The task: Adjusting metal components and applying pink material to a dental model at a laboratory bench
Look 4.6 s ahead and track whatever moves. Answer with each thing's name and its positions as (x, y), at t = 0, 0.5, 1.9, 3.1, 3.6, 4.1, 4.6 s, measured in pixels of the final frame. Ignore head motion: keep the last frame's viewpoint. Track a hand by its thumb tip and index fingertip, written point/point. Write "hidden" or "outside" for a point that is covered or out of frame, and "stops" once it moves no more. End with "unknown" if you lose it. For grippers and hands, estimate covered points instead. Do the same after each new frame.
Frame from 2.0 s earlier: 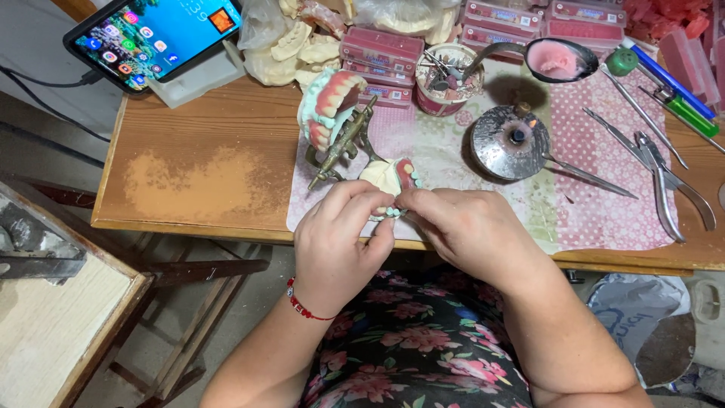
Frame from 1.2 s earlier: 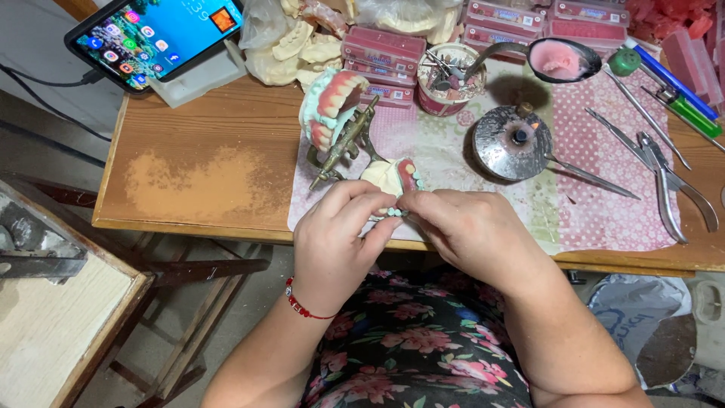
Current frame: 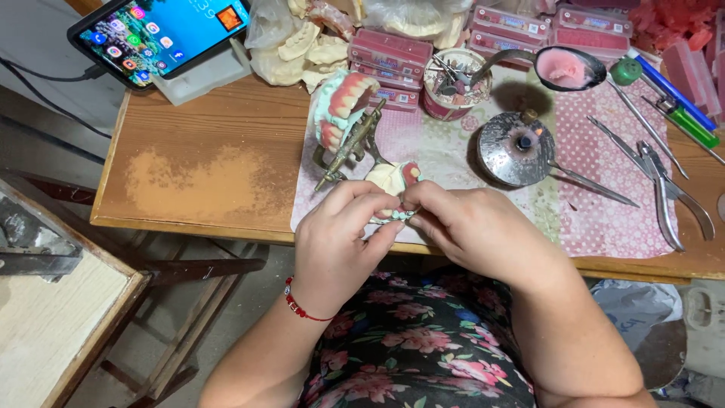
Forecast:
right hand: (416, 217)/(414, 208) (413, 221)/(415, 210) (414, 218)/(414, 214) (436, 234)/(414, 228) (432, 229)/(412, 227) stops

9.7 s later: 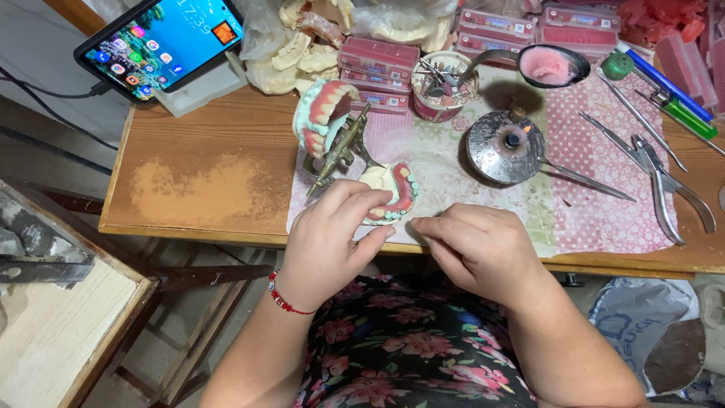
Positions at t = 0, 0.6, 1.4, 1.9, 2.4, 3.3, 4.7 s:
metal articulator with upper and lower dental models: (352, 153) (353, 154) (353, 162) (349, 165) (348, 170) (454, 85) (453, 84)
slim metal wax spatula: (588, 180) (588, 180) (588, 180) (581, 188) (579, 216) (655, 108) (645, 110)
left hand: (389, 225)/(392, 198) (389, 227)/(392, 198) (375, 246)/(367, 224) (339, 184)/(316, 126) (341, 162)/(340, 155) (422, 94)/(405, 40) (413, 128)/(415, 36)
right hand: (423, 229)/(416, 229) (421, 233)/(415, 231) (495, 222)/(488, 212) (598, 193)/(595, 198) (554, 217)/(577, 195) (664, 101)/(652, 100) (652, 104)/(643, 103)

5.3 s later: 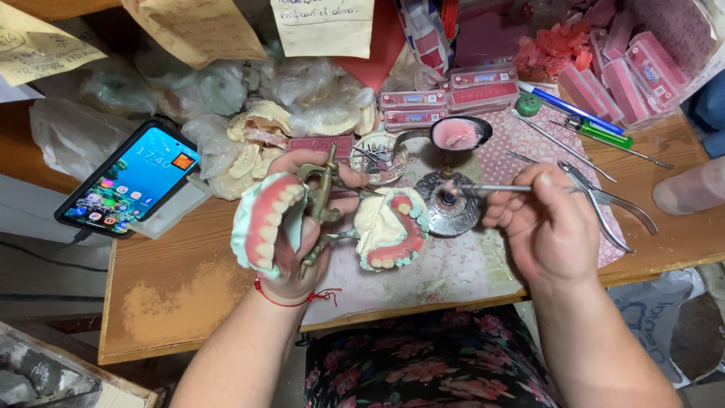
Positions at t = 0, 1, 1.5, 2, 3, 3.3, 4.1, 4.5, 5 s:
metal articulator with upper and lower dental models: (326, 221) (338, 228) (338, 231) (335, 225) (330, 224) (331, 222) (325, 252) (322, 251) (328, 250)
slim metal wax spatula: (519, 188) (516, 197) (517, 196) (487, 242) (486, 255) (511, 251) (455, 288) (406, 284) (400, 284)
left hand: (316, 228)/(322, 162) (306, 231)/(320, 166) (322, 203)/(322, 166) (316, 199)/(321, 161) (289, 273)/(321, 161) (281, 265)/(320, 161) (319, 235)/(322, 217) (327, 244)/(324, 214) (376, 303)/(374, 282)
right hand: (539, 177)/(522, 183) (536, 187)/(520, 190) (544, 189)/(526, 190) (499, 242)/(486, 238) (498, 258)/(484, 248) (525, 256)/(512, 243) (451, 292)/(441, 267) (398, 289)/(390, 280) (388, 291)/(394, 287)

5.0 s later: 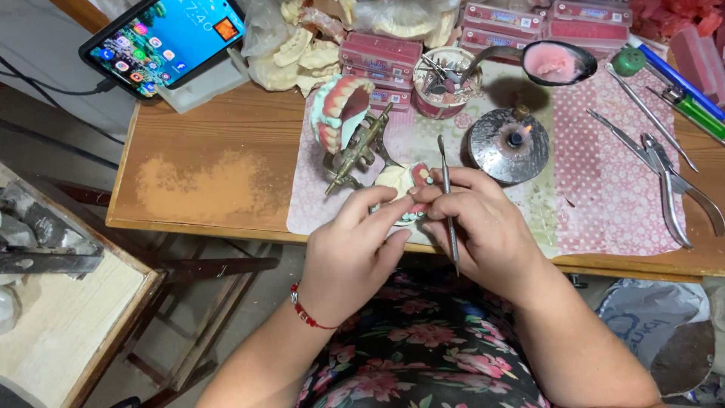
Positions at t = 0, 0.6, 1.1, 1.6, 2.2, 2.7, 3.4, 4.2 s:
slim metal wax spatula: (449, 204) (444, 200) (445, 202) (446, 205) (444, 207) (442, 213) (439, 217) (461, 205)
right hand: (423, 217)/(431, 214) (419, 211)/(426, 215) (418, 212)/(425, 216) (423, 216)/(432, 217) (420, 219)/(428, 224) (422, 217)/(428, 229) (421, 215)/(423, 230) (432, 210)/(443, 219)

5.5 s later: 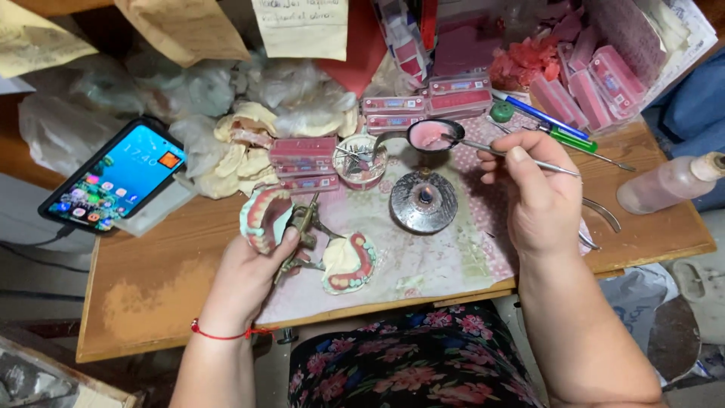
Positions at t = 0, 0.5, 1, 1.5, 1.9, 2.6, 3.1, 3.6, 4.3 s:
metal articulator with upper and lower dental models: (306, 241) (306, 242) (307, 241) (307, 240) (308, 240) (308, 241) (309, 240) (291, 234) (310, 215)
slim metal wax spatula: (510, 156) (503, 161) (503, 154) (507, 152) (502, 159) (503, 157) (508, 153) (489, 193) (490, 190)
left hand: (297, 231)/(301, 237) (297, 234)/(301, 215) (297, 235)/(305, 250) (294, 233)/(310, 254) (295, 232)/(309, 250) (295, 234)/(310, 256) (295, 233)/(314, 256) (277, 225)/(292, 223) (266, 249)/(303, 181)
right hand: (510, 150)/(501, 147) (498, 153)/(487, 151) (507, 147)/(493, 144) (510, 145)/(497, 143) (504, 150)/(494, 147) (507, 150)/(495, 147) (521, 146)/(501, 145) (508, 187)/(487, 185) (504, 187)/(488, 183)

